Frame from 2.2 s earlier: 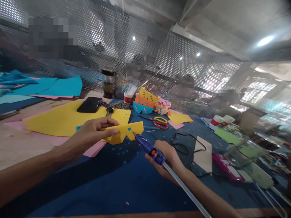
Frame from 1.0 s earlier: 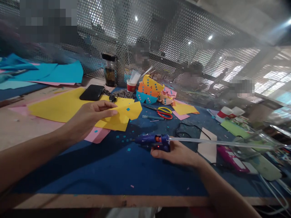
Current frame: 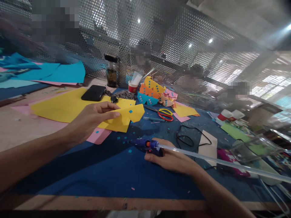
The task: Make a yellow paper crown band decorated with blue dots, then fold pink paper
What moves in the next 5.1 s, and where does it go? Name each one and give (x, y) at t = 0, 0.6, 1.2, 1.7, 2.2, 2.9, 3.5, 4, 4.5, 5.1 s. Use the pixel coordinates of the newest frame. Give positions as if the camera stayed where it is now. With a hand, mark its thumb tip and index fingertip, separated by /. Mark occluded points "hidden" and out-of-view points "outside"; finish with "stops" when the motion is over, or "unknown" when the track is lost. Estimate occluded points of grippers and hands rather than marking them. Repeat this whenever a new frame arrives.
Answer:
yellow paper crown band: (124, 115) (124, 115) (125, 118) (126, 121) stops
blue hot glue gun: (149, 146) (150, 144) (160, 136) (158, 138) (156, 140) (154, 144) stops
left hand: (121, 113)/(119, 110) (121, 114)/(120, 111) (123, 116)/(121, 113) (124, 119)/(122, 116) stops
right hand: (144, 156)/(150, 155) (146, 154)/(149, 151) (153, 147)/(154, 144) (152, 145)/(154, 145) (152, 146)/(155, 145) (156, 147)/(154, 145) stops

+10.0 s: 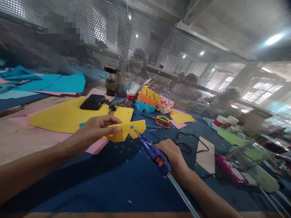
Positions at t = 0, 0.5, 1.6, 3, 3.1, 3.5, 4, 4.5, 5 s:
blue hot glue gun: (155, 156) (156, 145) (153, 147) (153, 147) (153, 147) (154, 147) (153, 148) (155, 148) (161, 146)
right hand: (153, 156)/(152, 153) (151, 153)/(152, 153) (151, 153)/(157, 156) (150, 154)/(159, 158) (150, 154)/(159, 158) (150, 154)/(158, 158) (150, 154)/(158, 157) (151, 153)/(159, 158) (152, 152)/(154, 152)

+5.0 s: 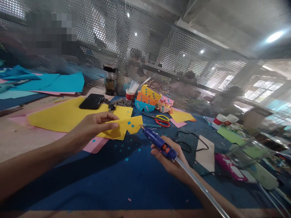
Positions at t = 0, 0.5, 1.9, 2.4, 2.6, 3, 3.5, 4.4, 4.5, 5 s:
yellow paper crown band: (122, 126) (121, 124) (121, 125) (122, 126) (122, 126) (123, 126) (123, 127) (124, 128) (125, 130) (131, 139)
blue hot glue gun: (160, 144) (153, 149) (156, 148) (155, 145) (155, 145) (154, 145) (154, 145) (168, 134) (171, 129) (167, 121)
small blue paper dot: (133, 126) (131, 122) (132, 123) (133, 125) (133, 126) (133, 126) (133, 127) (135, 128) (136, 130) (140, 140)
small blue paper dot: hidden hidden (130, 139) (136, 128) (136, 129) (136, 128) (136, 129) (137, 131) (139, 133) (143, 143)
left hand: (119, 124)/(118, 121) (118, 121)/(117, 118) (118, 122)/(117, 119) (119, 123)/(118, 121) (119, 124)/(118, 122) (119, 125)/(118, 122) (120, 124)/(118, 122) (121, 126)/(120, 123) (122, 128)/(121, 125) (129, 137)/(126, 132)
right hand: (152, 151)/(153, 150) (150, 163)/(152, 160) (149, 160)/(153, 159) (150, 151)/(155, 153) (150, 151)/(154, 154) (151, 152)/(155, 154) (151, 151)/(155, 153) (158, 140)/(158, 141) (160, 135)/(158, 137) (151, 128)/(156, 131)

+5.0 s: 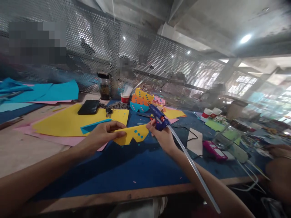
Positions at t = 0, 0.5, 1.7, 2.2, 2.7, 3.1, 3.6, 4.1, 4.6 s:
yellow paper crown band: (130, 134) (134, 135) (125, 126) (129, 127) (131, 128) stops
blue hot glue gun: (159, 117) (162, 116) (144, 135) (142, 139) (140, 141) stops
small blue paper dot: (139, 134) (144, 134) (136, 122) (139, 126) (140, 126) stops
small blue paper dot: (141, 137) (146, 136) (138, 124) (142, 127) (143, 128) stops
left hand: (129, 133)/(125, 130) (128, 130)/(127, 127) (120, 126)/(120, 126) (122, 128)/(120, 129) (124, 128)/(123, 129) stops
right hand: (146, 124)/(151, 127) (149, 123)/(153, 125) (138, 143)/(141, 142) (137, 146)/(146, 148) (135, 148)/(146, 149) stops

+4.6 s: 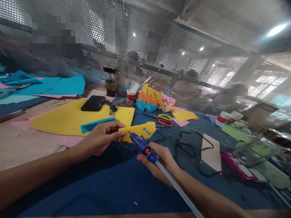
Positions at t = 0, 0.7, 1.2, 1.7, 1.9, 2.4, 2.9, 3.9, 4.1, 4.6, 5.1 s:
yellow paper crown band: (136, 131) (136, 131) (136, 130) (136, 130) (136, 130) (135, 131) (132, 125) stops
blue hot glue gun: (145, 148) (145, 148) (145, 148) (145, 148) (145, 149) (152, 146) (157, 143) (145, 154) stops
small blue paper dot: (147, 131) (147, 131) (147, 130) (146, 130) (146, 130) (147, 130) (143, 122) stops
small blue paper dot: (150, 134) (149, 133) (149, 132) (149, 132) (149, 133) (149, 132) (146, 125) stops
left hand: (128, 133)/(127, 132) (128, 132)/(127, 133) (126, 131)/(127, 132) (126, 131)/(127, 132) (126, 131)/(126, 132) (125, 130)/(125, 131) (121, 125)/(121, 124) stops
right hand: (138, 157)/(152, 160) (138, 157)/(151, 160) (139, 157)/(152, 160) (139, 157)/(152, 160) (139, 157)/(152, 161) (141, 155)/(149, 158) (147, 156)/(150, 156) (140, 165)/(151, 163) stops

